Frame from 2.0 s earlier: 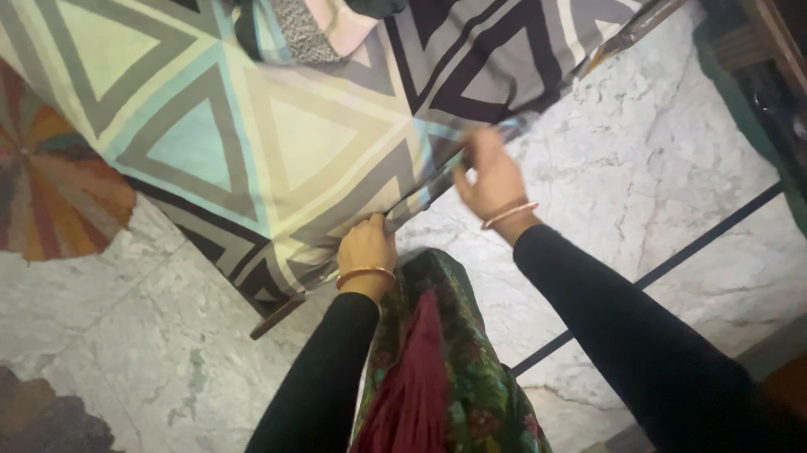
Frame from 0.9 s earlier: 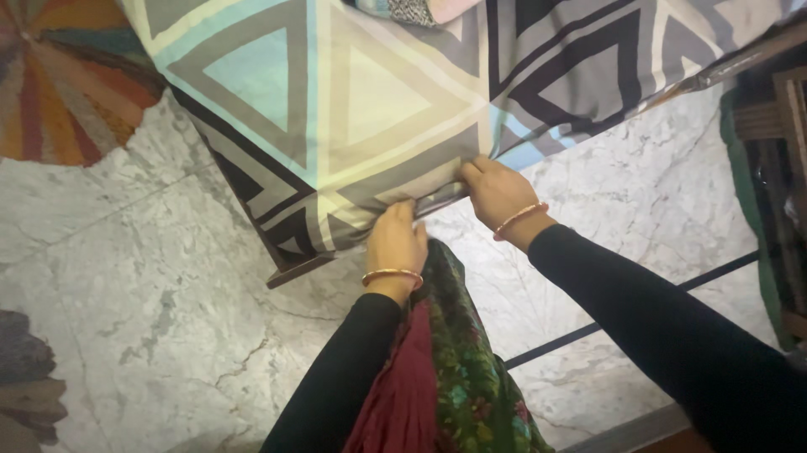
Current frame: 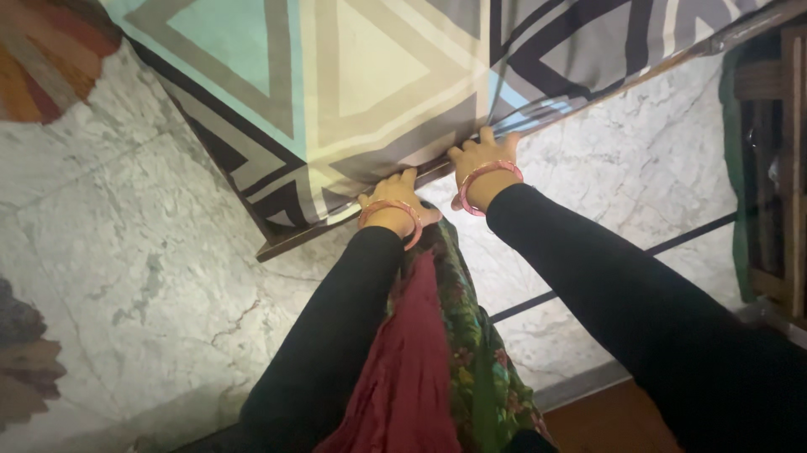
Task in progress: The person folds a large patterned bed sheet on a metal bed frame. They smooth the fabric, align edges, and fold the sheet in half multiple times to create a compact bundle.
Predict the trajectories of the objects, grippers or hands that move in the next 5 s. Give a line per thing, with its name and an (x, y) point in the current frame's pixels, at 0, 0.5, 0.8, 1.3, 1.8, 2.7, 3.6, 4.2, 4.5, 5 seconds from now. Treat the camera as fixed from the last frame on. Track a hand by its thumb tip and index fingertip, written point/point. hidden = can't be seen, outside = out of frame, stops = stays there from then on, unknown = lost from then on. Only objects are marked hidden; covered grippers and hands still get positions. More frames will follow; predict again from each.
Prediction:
bed sheet with triangle pattern: (393, 76) (395, 76) (392, 76) (391, 79) (382, 96) (393, 92) (373, 132) (375, 123) (379, 116) (391, 85)
left hand: (438, 218)/(411, 170) (424, 221)/(409, 168) (416, 216)/(407, 170) (370, 231)/(366, 198) (361, 239)/(347, 205) (342, 219)/(347, 211) (346, 232)/(344, 212) (460, 203)/(465, 156) (428, 213)/(426, 195) (422, 198)/(418, 194)
right hand: (458, 211)/(458, 158) (456, 205)/(455, 160) (457, 199)/(453, 157) (446, 178)/(438, 162) (370, 244)/(355, 200) (367, 213)/(366, 202) (370, 211)/(362, 198) (478, 180)/(474, 147) (477, 166)/(475, 149) (481, 166)/(479, 152)

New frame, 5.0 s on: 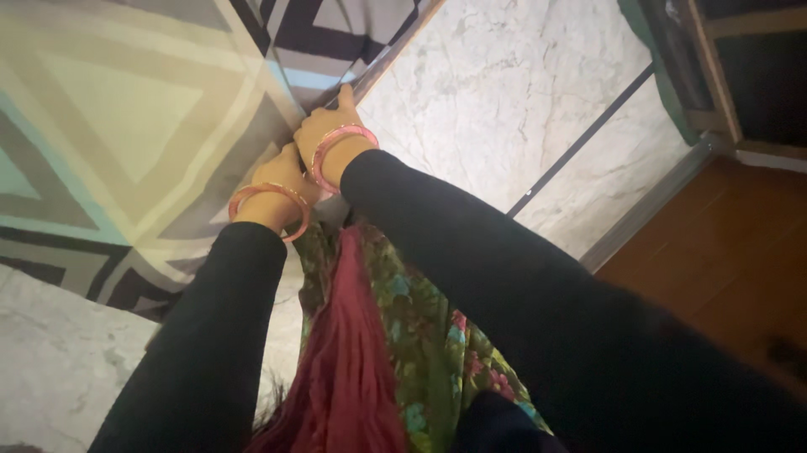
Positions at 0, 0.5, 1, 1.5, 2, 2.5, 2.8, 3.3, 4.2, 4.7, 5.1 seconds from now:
bed sheet with triangle pattern: (177, 120) (184, 96) (261, 56) (279, 41) (255, 24) (238, 8) (245, 9) outside (236, 15) (238, 31) (250, 12)
left hand: (293, 214)/(291, 209) (316, 174)/(295, 159) (416, 74)/(396, 24) (394, 21)/(383, 5) (412, 29)/outside (390, 16)/(374, 14) (398, 16)/(379, 10) outside (429, 57)/(427, 13) (431, 66)/(410, 15) (464, 47)/outside
right hand: (319, 166)/(315, 149) (313, 153)/(312, 141) (392, 17)/outside outside outside outside outside outside outside outside outside

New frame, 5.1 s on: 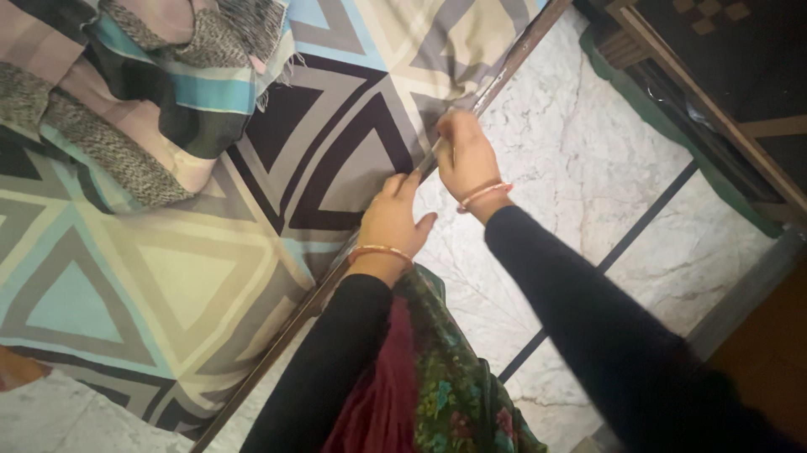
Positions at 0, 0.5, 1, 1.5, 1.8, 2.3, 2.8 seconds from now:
bed sheet with triangle pattern: (258, 220) (269, 214) (287, 193) (281, 193) (284, 191) (267, 203) (257, 230)
left hand: (431, 218)/(413, 172) (434, 193)/(417, 177) (432, 203)/(416, 188) (428, 212)/(412, 175) (431, 211)/(411, 169) (409, 195)/(407, 170) (377, 282)/(362, 228)
right hand: (448, 145)/(443, 123) (439, 158)/(429, 148) (443, 174)/(425, 153) (422, 166)/(422, 162) (416, 164)/(420, 163) (415, 164)/(428, 151) (384, 242)/(381, 211)

